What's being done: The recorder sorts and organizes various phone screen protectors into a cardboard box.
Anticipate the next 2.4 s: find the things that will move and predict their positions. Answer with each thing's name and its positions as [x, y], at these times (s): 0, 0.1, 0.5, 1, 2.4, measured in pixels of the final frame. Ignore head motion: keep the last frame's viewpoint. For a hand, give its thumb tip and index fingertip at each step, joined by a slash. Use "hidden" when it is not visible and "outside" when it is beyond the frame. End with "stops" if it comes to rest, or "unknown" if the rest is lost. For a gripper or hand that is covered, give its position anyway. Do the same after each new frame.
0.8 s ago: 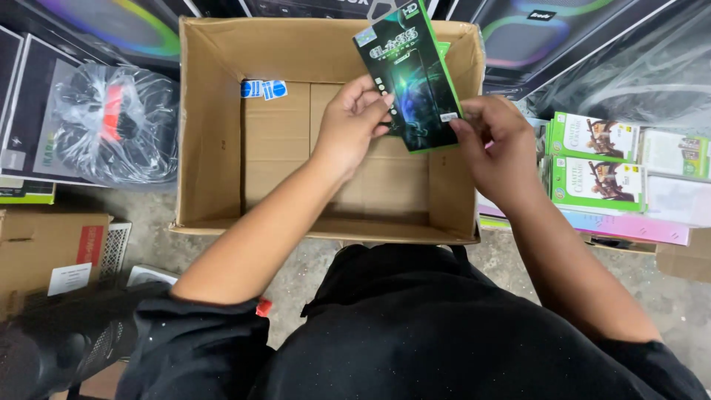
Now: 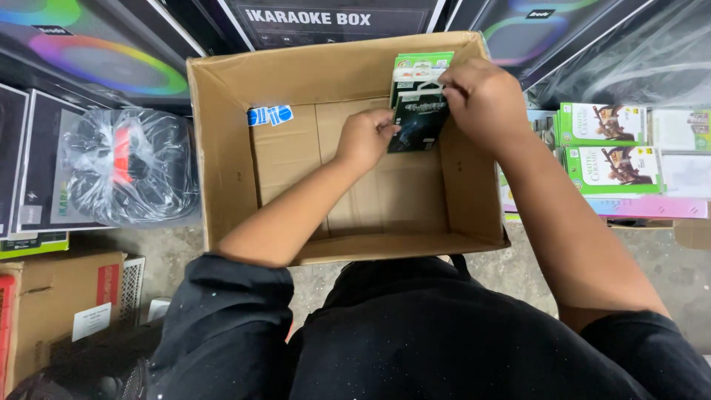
black and green screen protector packs: [418, 120] [419, 120] [414, 118] [414, 121] [405, 131]
left hand: [397, 127]/[396, 122] [398, 130]/[395, 127] [395, 130]/[389, 130] [385, 122]/[383, 120] [512, 164]/[507, 157]
right hand: [446, 90]/[445, 80] [445, 93]/[444, 85] [436, 93]/[437, 88] [467, 83]/[464, 72] [508, 133]/[498, 116]

